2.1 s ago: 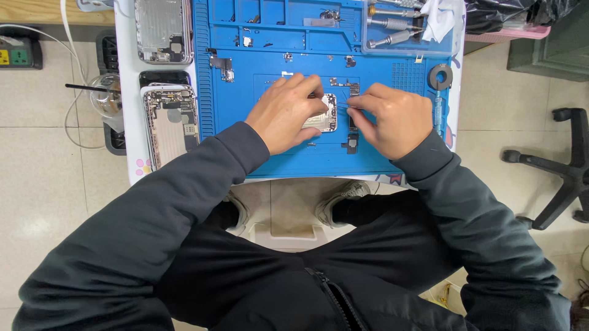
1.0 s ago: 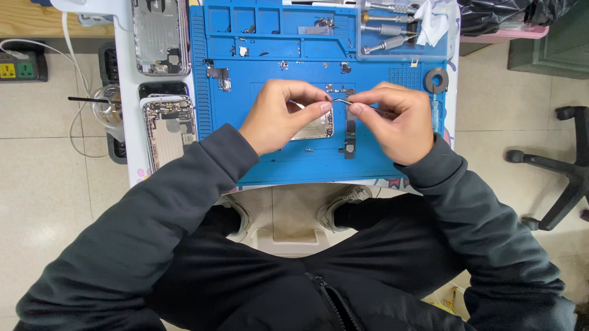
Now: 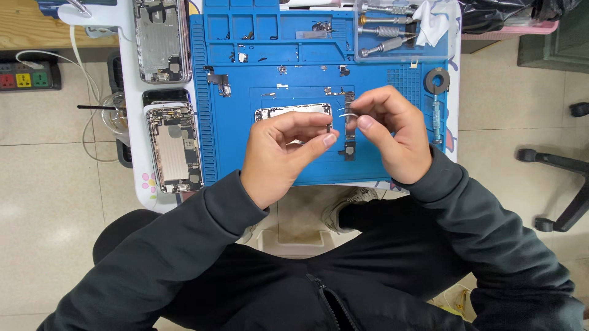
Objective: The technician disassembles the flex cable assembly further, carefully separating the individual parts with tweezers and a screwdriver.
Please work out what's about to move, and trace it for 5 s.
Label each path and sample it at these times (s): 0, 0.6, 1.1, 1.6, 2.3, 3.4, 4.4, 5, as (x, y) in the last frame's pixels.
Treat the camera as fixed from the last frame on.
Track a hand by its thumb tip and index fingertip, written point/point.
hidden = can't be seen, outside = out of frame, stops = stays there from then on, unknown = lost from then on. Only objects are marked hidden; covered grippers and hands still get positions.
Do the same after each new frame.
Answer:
curved metal tweezers: (359, 117) (365, 133) stops
right hand: (358, 114)/(350, 105) (342, 130)/(335, 129) (342, 134)/(334, 129) (340, 136)/(335, 134) (342, 135)/(336, 134) (340, 140)/(335, 137) (342, 137)/(332, 130) (338, 137)/(329, 132)

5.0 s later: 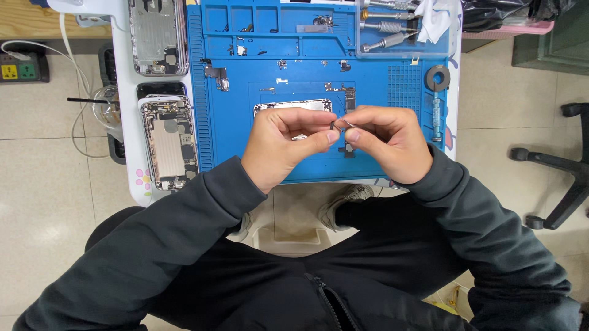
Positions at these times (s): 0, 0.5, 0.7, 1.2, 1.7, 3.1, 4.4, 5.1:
curved metal tweezers: (365, 129) (363, 120) (363, 121) (370, 125) (369, 128) (369, 129) (368, 133) (359, 155)
left hand: (337, 138)/(335, 116) (334, 132)/(332, 106) (333, 130)/(331, 112) (332, 125)/(336, 112) (333, 136)/(334, 117) (336, 125)/(341, 117) (334, 123)/(337, 117) (340, 132)/(344, 124)
right hand: (341, 132)/(332, 127) (351, 118)/(337, 113) (351, 123)/(338, 108) (345, 125)/(340, 112) (339, 126)/(337, 124) (346, 121)/(344, 124) (341, 131)/(341, 121) (353, 131)/(351, 135)

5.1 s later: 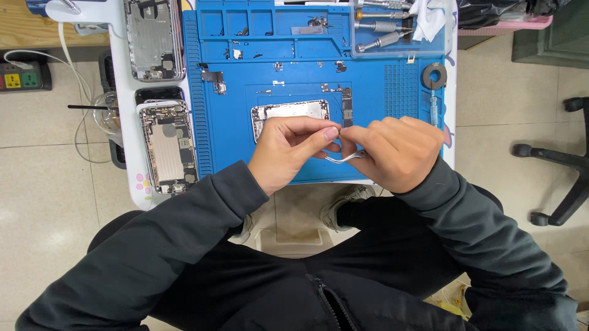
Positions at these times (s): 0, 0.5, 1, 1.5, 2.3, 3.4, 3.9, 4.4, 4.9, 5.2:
curved metal tweezers: (355, 155) (367, 125) (364, 130) (351, 133) (352, 132) (358, 130) (363, 133) stops
tiny dark flex cable part: (339, 131) (331, 115) (328, 118) stops
left hand: (335, 134)/(340, 125) (326, 119)/(334, 112) (323, 120)/(330, 117) (322, 120)/(328, 121) (324, 123)/(329, 121) (323, 119)/(331, 115) (321, 118)/(334, 120) stops
right hand: (348, 132)/(346, 136) (347, 122)/(342, 118) (345, 125)/(337, 126) (341, 128)/(333, 126) (342, 128)/(331, 127) (343, 123)/(333, 123) (342, 125)/(332, 129) stops

